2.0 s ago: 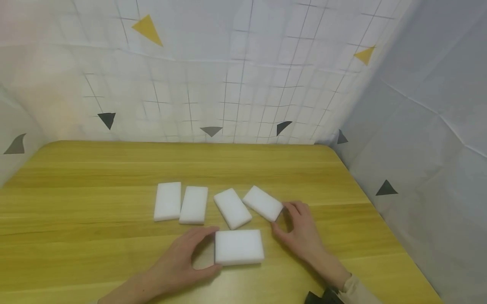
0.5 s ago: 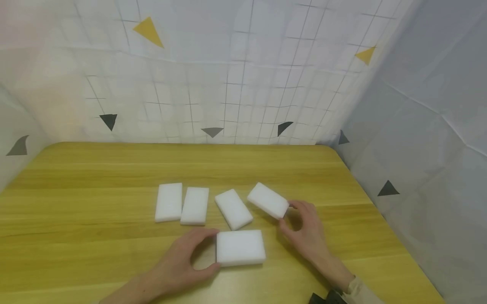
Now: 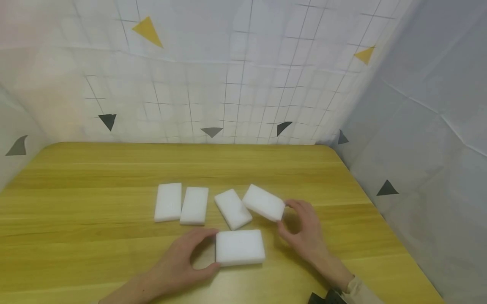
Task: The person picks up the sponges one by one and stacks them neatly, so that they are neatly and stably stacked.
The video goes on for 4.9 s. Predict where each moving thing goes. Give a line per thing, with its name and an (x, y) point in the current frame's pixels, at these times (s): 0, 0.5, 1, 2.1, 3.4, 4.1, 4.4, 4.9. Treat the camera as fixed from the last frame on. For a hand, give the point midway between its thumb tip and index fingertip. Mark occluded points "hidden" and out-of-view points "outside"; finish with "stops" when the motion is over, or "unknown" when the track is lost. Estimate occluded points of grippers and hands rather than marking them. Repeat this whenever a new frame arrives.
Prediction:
white rectangular sponge: (264, 203) (258, 211) (253, 217) (242, 237) (242, 242) stops
right hand: (287, 213) (282, 218) (279, 222) (268, 236) (267, 241) (264, 242) stops

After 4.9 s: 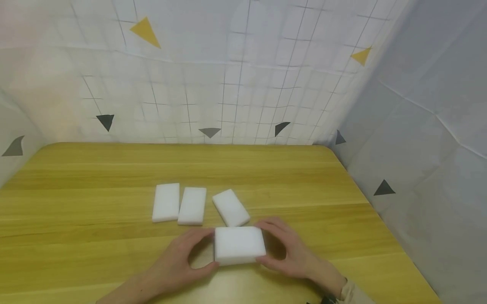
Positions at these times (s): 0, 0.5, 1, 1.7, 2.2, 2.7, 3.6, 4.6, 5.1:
white rectangular sponge: (231, 208) (231, 208) (231, 208) (231, 208) (231, 210) (232, 209) (245, 210) (250, 212) (251, 213)
right hand: (260, 242) (259, 243) (258, 243) (262, 225) (260, 227) (259, 228) (266, 228) (269, 223) (269, 222)

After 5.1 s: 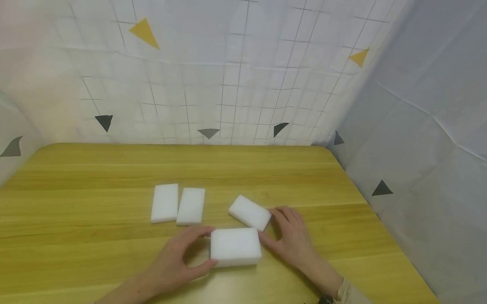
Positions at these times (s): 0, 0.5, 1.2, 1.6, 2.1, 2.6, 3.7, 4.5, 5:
white rectangular sponge: (250, 213) (250, 213) (252, 211) (252, 211) (252, 211) (253, 210) (250, 216) (239, 236) (237, 241)
right hand: (268, 223) (269, 222) (270, 220) (271, 221) (272, 221) (272, 221) (272, 225) (262, 238) (259, 239)

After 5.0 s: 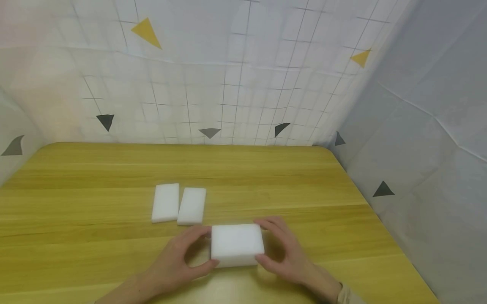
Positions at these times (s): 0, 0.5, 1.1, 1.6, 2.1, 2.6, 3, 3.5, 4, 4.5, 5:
white rectangular sponge: (192, 206) (192, 206) (192, 206) (192, 206) (192, 206) (192, 206) (192, 206) (197, 207) (208, 215) (211, 220) (212, 219)

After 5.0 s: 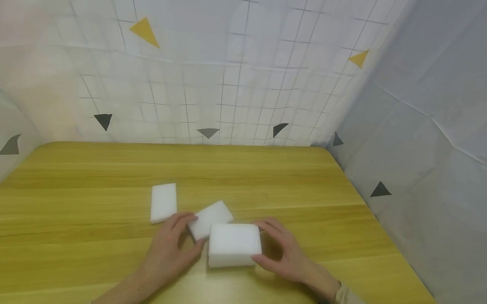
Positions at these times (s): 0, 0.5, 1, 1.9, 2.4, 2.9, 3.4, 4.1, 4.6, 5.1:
white rectangular sponge: (210, 219) (212, 214) (210, 211) (212, 209) (215, 213) (216, 216) (223, 225) (235, 233) stops
left hand: (206, 231) (203, 224) (200, 221) (199, 219) (199, 224) (201, 227) (207, 231) (218, 237) stops

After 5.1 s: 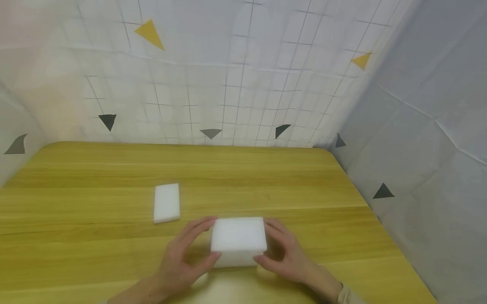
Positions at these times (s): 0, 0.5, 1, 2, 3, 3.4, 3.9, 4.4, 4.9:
white rectangular sponge: (167, 203) (167, 203) (167, 203) (167, 203) (167, 203) (167, 203) (180, 202) (183, 205) (187, 207)
left hand: (221, 239) (222, 239) (223, 241) (221, 240) (185, 222) (176, 220) (181, 223) stops

